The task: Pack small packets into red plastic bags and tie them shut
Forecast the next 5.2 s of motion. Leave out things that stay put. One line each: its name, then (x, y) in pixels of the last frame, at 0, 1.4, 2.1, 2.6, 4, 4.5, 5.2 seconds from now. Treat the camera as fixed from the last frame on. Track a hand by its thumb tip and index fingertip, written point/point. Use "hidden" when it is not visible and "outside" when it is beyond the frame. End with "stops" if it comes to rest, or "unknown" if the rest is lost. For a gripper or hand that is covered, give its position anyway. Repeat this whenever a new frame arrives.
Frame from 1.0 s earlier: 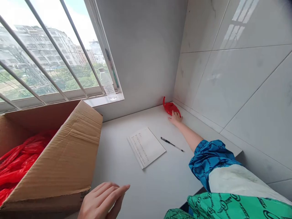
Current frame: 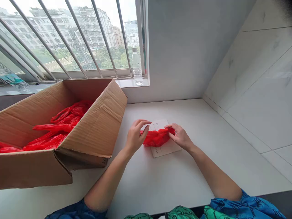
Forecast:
red plastic bag of small packets: (156, 137) (162, 137) (164, 135) (165, 137) (168, 140) (164, 139) (161, 139)
left hand: (149, 127)/(152, 125) (158, 135)/(159, 136) (153, 132)/(156, 135) (163, 144)/(160, 148) (157, 147)/(154, 154) (150, 141)/(145, 149) (145, 140)/(139, 151)
right hand: (168, 133)/(164, 130) (166, 137)/(167, 134) (183, 125)/(185, 124) (183, 133)/(174, 128) (177, 140)/(175, 143) (179, 137)/(178, 142) (176, 133)/(173, 135)

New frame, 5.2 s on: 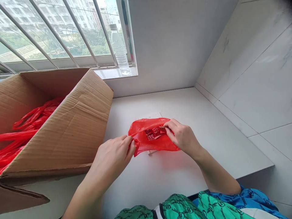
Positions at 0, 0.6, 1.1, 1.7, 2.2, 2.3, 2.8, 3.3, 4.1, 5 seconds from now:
red plastic bag of small packets: (153, 136) (150, 137) (152, 138) (153, 136) (156, 136) (157, 137) (157, 135) (161, 133) (152, 122) (150, 132)
left hand: (134, 142)/(128, 154) (131, 148)/(126, 156) (135, 149)/(131, 158) (134, 145)/(130, 153) (135, 144)/(131, 152) (135, 144)/(131, 151) (135, 143)/(134, 148) (132, 139)/(136, 137) (101, 95)/(103, 91) (151, 123)/(150, 106)
right hand: (169, 129)/(166, 131) (168, 129)/(163, 122) (148, 137)/(147, 139) (161, 127)/(161, 130) (162, 134)/(162, 135) (165, 132)/(164, 135) (158, 125)/(170, 129) (187, 130)/(185, 127) (198, 87)/(184, 87) unknown

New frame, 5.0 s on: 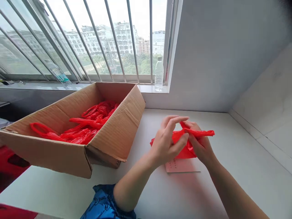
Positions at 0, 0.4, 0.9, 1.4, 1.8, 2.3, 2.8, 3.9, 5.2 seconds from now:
red plastic bag of small packets: (183, 145) (179, 150) (177, 153) (173, 152) (173, 150) (171, 144) (171, 146) (170, 144) (91, 119)
left hand: (188, 136)/(189, 121) (185, 141)/(183, 143) (176, 140)/(177, 140) (178, 136)/(181, 130) (181, 132)/(185, 132) (167, 121)/(168, 121) (163, 122)/(159, 116) (168, 141)/(168, 133) (87, 96)/(86, 102)

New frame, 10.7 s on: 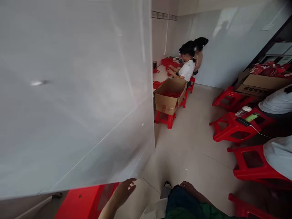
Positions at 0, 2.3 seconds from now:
left hand: (133, 189)/(136, 183) (170, 93)/(170, 95)
right hand: (180, 186)/(179, 185) (172, 92)/(172, 93)

